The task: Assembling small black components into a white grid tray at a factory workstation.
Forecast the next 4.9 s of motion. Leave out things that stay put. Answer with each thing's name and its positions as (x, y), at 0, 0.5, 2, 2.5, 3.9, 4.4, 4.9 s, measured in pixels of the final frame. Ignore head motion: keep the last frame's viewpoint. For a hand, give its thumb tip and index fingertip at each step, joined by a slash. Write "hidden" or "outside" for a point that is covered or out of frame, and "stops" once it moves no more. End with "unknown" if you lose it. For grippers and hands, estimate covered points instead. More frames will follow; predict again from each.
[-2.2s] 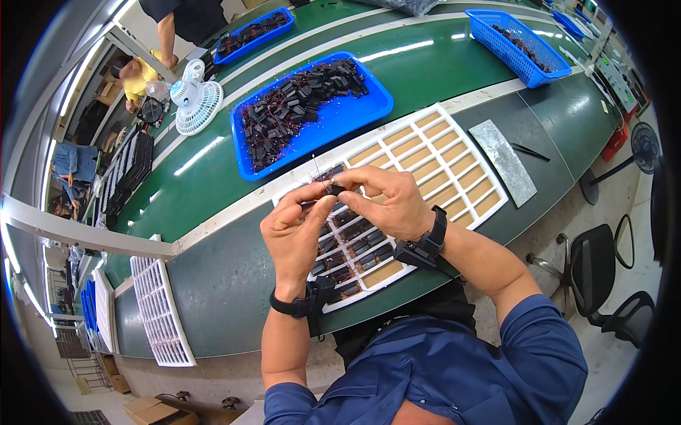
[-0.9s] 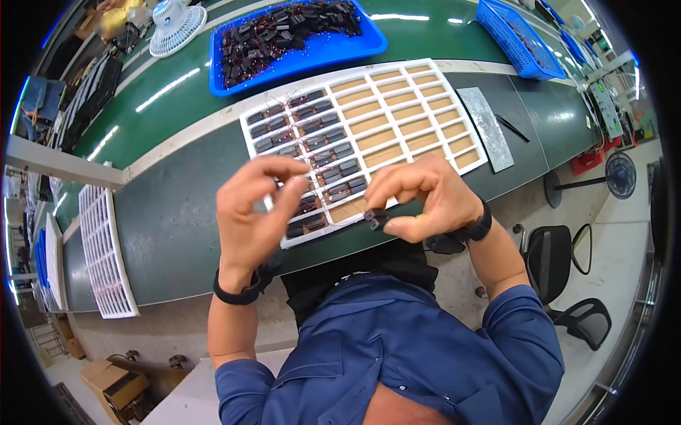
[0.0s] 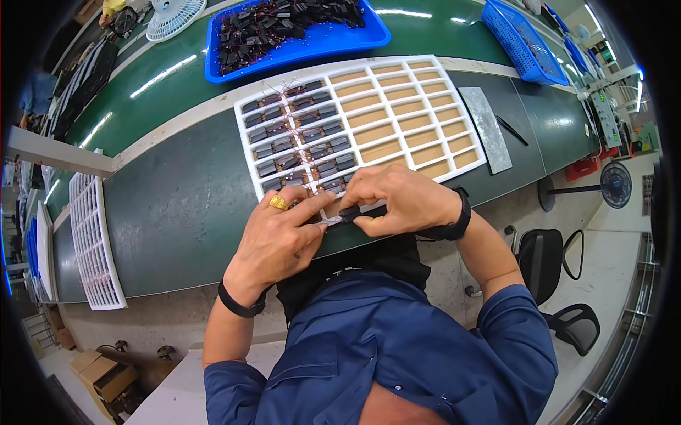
small black wired component: (350, 212) (336, 209) (308, 219) stops
small black wired component: hidden hidden hidden (284, 19) (310, 98) (300, 108) (296, 109)
left hand: (319, 231)/(315, 232) (295, 227)/(285, 235) (228, 101)/(241, 115) (234, 101)/(246, 116) (297, 112)/(292, 132) (287, 119)/(288, 104) (285, 121)/(283, 111)
right hand: (363, 223)/(350, 209) (349, 215)/(339, 201) (294, 38)/(291, 32) (286, 24)/(286, 19) (307, 110)/(305, 99) (305, 118)/(308, 98) (304, 123)/(301, 104)

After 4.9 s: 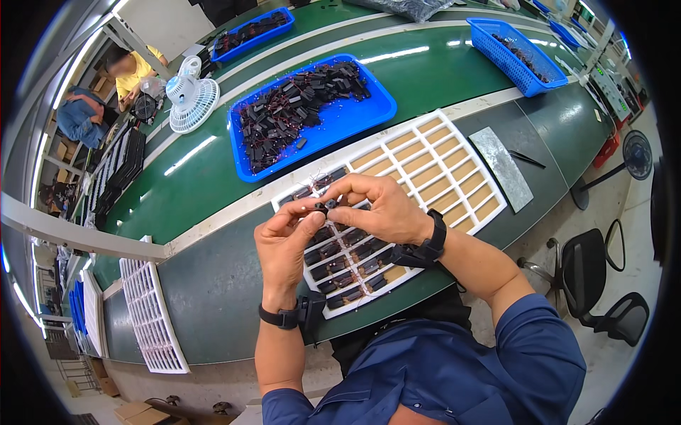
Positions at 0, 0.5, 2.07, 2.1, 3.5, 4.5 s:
left hand: (319, 217)/(316, 208) (318, 218)/(303, 243) (323, 218)/(312, 235) (323, 218)/(312, 236) (316, 207)/(319, 217) (328, 212)/(317, 200)

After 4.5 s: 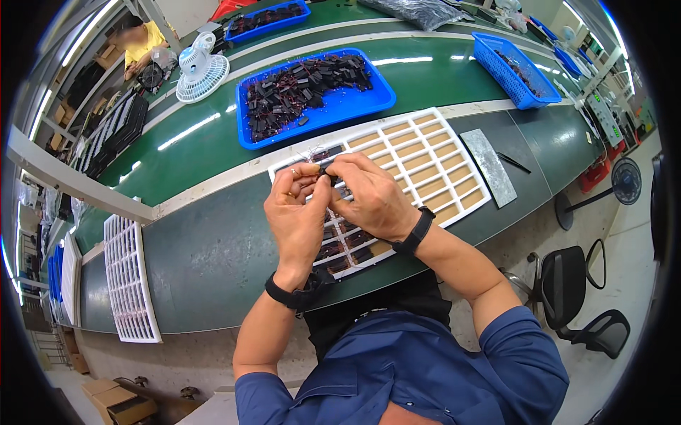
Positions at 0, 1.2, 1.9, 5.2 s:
small black wired component: (326, 172) (380, 246) (380, 246) hidden
left hand: (324, 178)/(314, 166) (286, 181)/(283, 167) (251, 174)/(263, 185) (578, 321)/(575, 312)
right hand: (332, 190)/(332, 169) (392, 250)/(384, 239) (431, 209)/(432, 205) unknown

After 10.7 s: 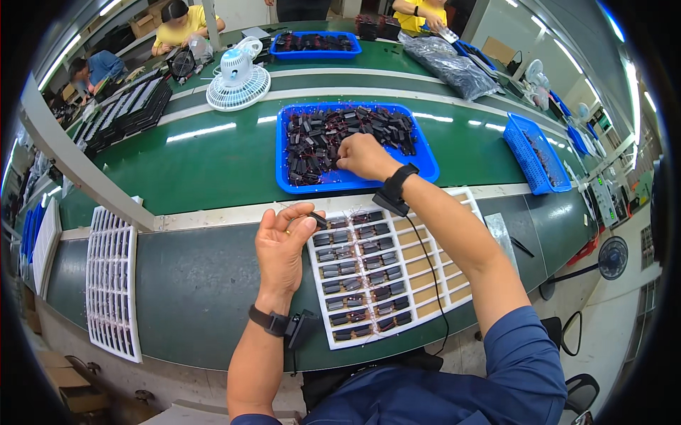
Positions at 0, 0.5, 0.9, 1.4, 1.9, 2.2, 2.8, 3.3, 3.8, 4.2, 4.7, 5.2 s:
small black wired component: (317, 219) (330, 230) (347, 241) (356, 245) (358, 250) (352, 245) (356, 244) (357, 246) (352, 244) (355, 239) (393, 213) (392, 212)
small black wired component: (337, 164) (365, 209) (386, 222) (365, 238) (367, 244) (372, 236) (361, 243) (364, 246) (357, 243) (360, 238) (395, 209) (393, 209)
left hand: (310, 220)/(293, 217) (326, 235)/(314, 218) (337, 246)/(329, 227) (347, 251)/(341, 232) (351, 256)/(350, 242) (345, 253)/(344, 238) (348, 253)/(342, 234) (349, 253)/(347, 249) (350, 252)/(346, 265) (345, 245)/(342, 239) (325, 236)/(324, 228) (313, 229)/(312, 222)
right hand: (339, 165)/(343, 158) (368, 215)/(364, 202) (391, 236)/(377, 211) (371, 252)/(356, 231) (367, 253)/(360, 239) (372, 242)/(363, 230) (364, 256)/(363, 243) (365, 257)/(366, 241) (361, 260)/(361, 241) (357, 251)/(359, 236) (401, 217)/(397, 207) (398, 213)/(395, 209)

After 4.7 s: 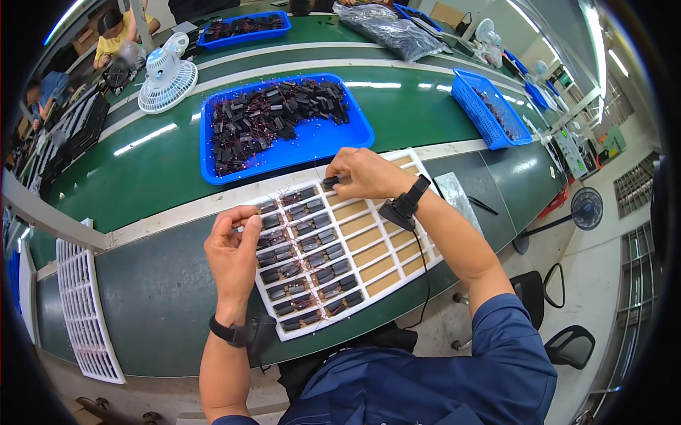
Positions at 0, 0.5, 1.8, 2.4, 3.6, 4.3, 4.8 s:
small black wired component: hidden hidden hidden (289, 129) (306, 220) (299, 228) (300, 226)
left hand: (257, 221)/(255, 212) (245, 215)/(243, 208) (252, 214)/(252, 209) (253, 214)/(254, 210) (307, 235)/(303, 220) (298, 238)/(290, 221) (296, 235)/(288, 221)
right hand: (340, 188)/(335, 178) (337, 184)/(333, 180) (285, 143)/(287, 130) (294, 134)/(300, 130) (315, 234)/(307, 212) (311, 244)/(303, 217) (313, 239)/(307, 217)

